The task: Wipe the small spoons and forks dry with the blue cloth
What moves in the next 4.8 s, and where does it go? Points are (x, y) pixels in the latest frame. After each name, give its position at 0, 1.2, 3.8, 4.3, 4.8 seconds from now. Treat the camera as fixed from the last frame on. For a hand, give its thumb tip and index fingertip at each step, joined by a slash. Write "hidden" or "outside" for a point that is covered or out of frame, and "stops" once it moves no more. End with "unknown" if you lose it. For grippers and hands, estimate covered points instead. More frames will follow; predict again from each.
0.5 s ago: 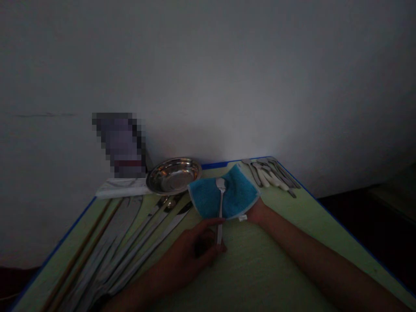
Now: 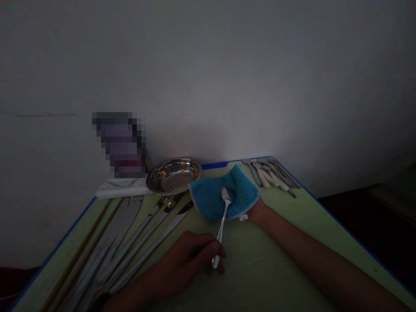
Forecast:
small metal spoon: (223, 223) (221, 212) (219, 207) stops
left hand: (221, 246)/(225, 266) (216, 235)/(222, 250) (216, 244)/(217, 212) stops

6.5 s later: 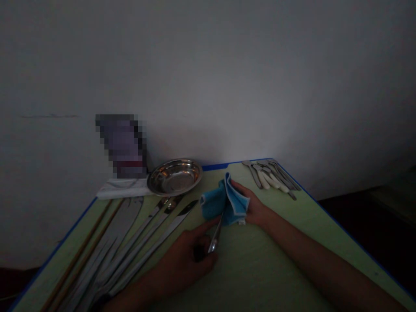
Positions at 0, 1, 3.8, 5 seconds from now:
small metal spoon: (220, 220) (218, 207) (220, 200) (214, 202)
left hand: (213, 256)/(221, 218) (212, 234)/(219, 218) (214, 234)/(213, 256) (196, 211)/(201, 236)
right hand: (229, 183)/(223, 190) (236, 178)/(217, 186) (231, 176)/(205, 195) (234, 177)/(214, 190)

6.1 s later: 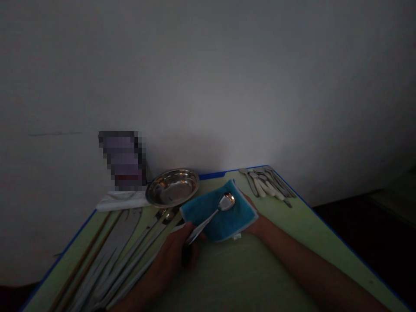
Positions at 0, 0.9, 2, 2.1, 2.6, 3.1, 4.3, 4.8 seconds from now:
small metal spoon: (209, 218) (211, 221) (209, 223) (209, 223) (207, 222) (215, 233) (208, 226) (208, 218)
left hand: (193, 222)/(203, 243) (204, 234)/(205, 224) (203, 236)/(206, 223) (203, 238)/(208, 224) (200, 240)/(206, 231) (208, 278)/(217, 240) (207, 268)/(212, 251) (204, 249)/(206, 242)

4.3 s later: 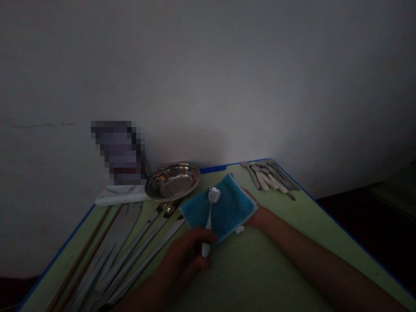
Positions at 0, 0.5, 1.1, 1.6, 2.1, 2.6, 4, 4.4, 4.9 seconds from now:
small metal spoon: (209, 218) (210, 211) (215, 216) (214, 222) (219, 237) (220, 241) (220, 229) (220, 222) (219, 229)
left hand: (209, 261)/(214, 244) (206, 242)/(208, 234) (214, 258)/(216, 236) (218, 275)/(218, 245) (222, 284)/(221, 262) (217, 306)/(228, 250) (224, 287)/(227, 250) (220, 269)/(230, 251) (220, 279)/(222, 265)

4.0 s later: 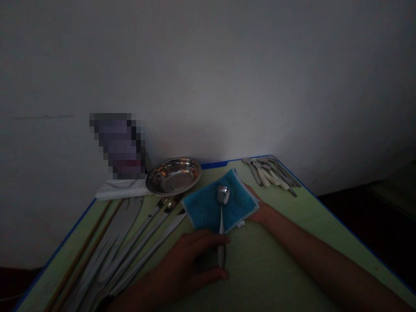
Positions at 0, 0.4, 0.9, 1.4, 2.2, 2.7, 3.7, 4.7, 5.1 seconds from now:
small metal spoon: (222, 224) (221, 217) (220, 224) (220, 216) (217, 209) (220, 214) (214, 202) (216, 208) (213, 209)
blue cloth: (220, 203) (221, 202) (221, 202) (221, 203) (222, 203) (222, 203) (221, 202) (225, 196) (224, 199)
left hand: (225, 280)/(229, 245) (222, 263)/(231, 245) (221, 272)/(224, 259) (218, 257)/(209, 250) (216, 243)/(206, 259) (213, 252)/(204, 276) (209, 226)/(210, 212) (207, 227)/(214, 224) (205, 227)/(212, 224)
right hand: (229, 180)/(221, 186) (230, 180)/(225, 187) (229, 179)/(223, 186) (229, 180)/(221, 188) (230, 178)/(217, 188) (230, 179)/(218, 187) (232, 185)/(229, 191) (233, 175)/(215, 186) (229, 180)/(219, 184)

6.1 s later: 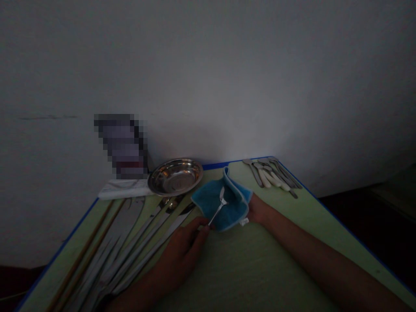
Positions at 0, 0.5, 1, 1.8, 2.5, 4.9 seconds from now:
left hand: (208, 229)/(216, 227) (210, 229)/(217, 228) (210, 230)/(216, 230) (209, 226)/(216, 229) (209, 224)/(213, 233) (204, 221)/(210, 228)
right hand: (225, 182)/(215, 192) (228, 185)/(220, 191) (229, 184)/(221, 192) (236, 178)/(224, 183) (233, 177)/(214, 184) unknown

